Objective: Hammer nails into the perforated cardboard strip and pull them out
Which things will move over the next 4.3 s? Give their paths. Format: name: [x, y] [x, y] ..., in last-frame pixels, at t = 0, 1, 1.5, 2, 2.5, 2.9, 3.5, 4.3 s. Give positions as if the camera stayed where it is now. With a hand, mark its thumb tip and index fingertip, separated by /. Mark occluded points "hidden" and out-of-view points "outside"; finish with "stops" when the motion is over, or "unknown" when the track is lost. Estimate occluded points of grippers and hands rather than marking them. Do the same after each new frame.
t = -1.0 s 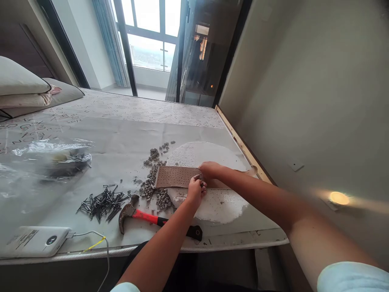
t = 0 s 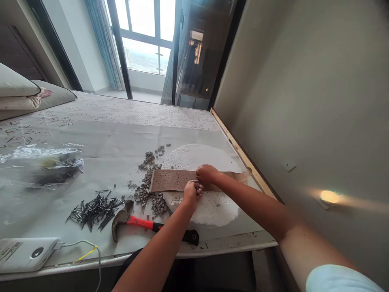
right hand: [199, 177]/[200, 178] [200, 182]/[200, 179] [197, 187]/[199, 184] [198, 185]/[200, 182] [196, 187]/[200, 182] [196, 185]/[197, 180] [197, 182]/[199, 179] [200, 179]/[200, 178]

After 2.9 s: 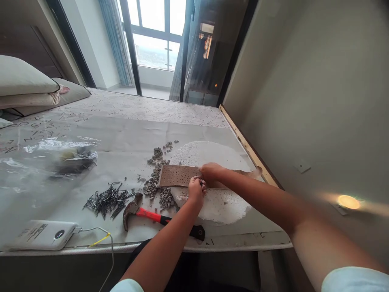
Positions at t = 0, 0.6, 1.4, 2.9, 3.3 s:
small bunch of dark nails: [201, 182] [201, 182] [202, 182] [202, 221] [165, 257]
left hand: [202, 180]/[200, 177] [203, 180]/[200, 177] [203, 180]/[200, 177] [207, 219]/[207, 213] [173, 262]/[172, 249]
right hand: [203, 181]/[204, 175] [204, 177]/[206, 175] [208, 174]/[207, 174] [222, 233]/[217, 227] [193, 245]/[186, 236]

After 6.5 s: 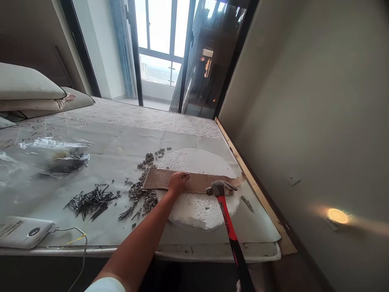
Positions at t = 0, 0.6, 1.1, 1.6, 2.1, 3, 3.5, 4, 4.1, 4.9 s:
claw hammer with red and black handle: hidden [222, 221] [202, 200] [191, 205] [198, 197] [195, 205] [198, 203] [197, 198] [193, 207] [194, 207]

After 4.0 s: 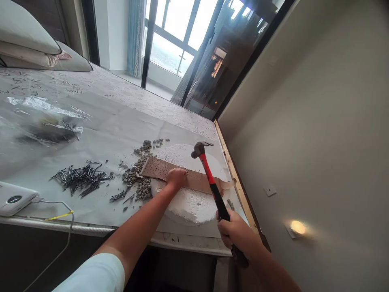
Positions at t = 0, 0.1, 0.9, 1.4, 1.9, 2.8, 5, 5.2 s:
claw hammer with red and black handle: [216, 192] [209, 199] [210, 199] [215, 194] [206, 203] [209, 216] hidden hidden
small bunch of dark nails: [185, 173] [184, 173] [185, 174] [185, 174] [184, 174] [175, 166] [187, 171] [187, 170]
left hand: [187, 174]/[186, 177] [187, 174]/[186, 177] [187, 175]/[186, 178] [187, 175]/[185, 178] [186, 175]/[185, 178] [175, 167]/[178, 165] [191, 171]/[190, 171] [190, 171]/[190, 172]
right hand: [217, 230]/[217, 220] [216, 232]/[216, 222] [214, 233]/[215, 224] [214, 232]/[215, 223] [213, 236]/[215, 228] [206, 253]/[208, 250] unknown

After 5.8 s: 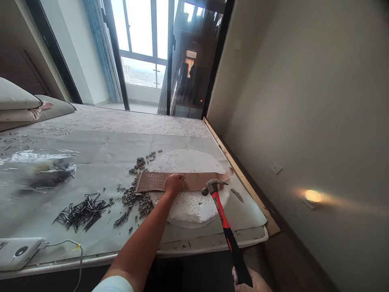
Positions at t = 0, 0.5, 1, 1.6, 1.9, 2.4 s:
claw hammer with red and black handle: hidden [222, 216] [208, 197] [211, 187] [207, 195] [212, 188]

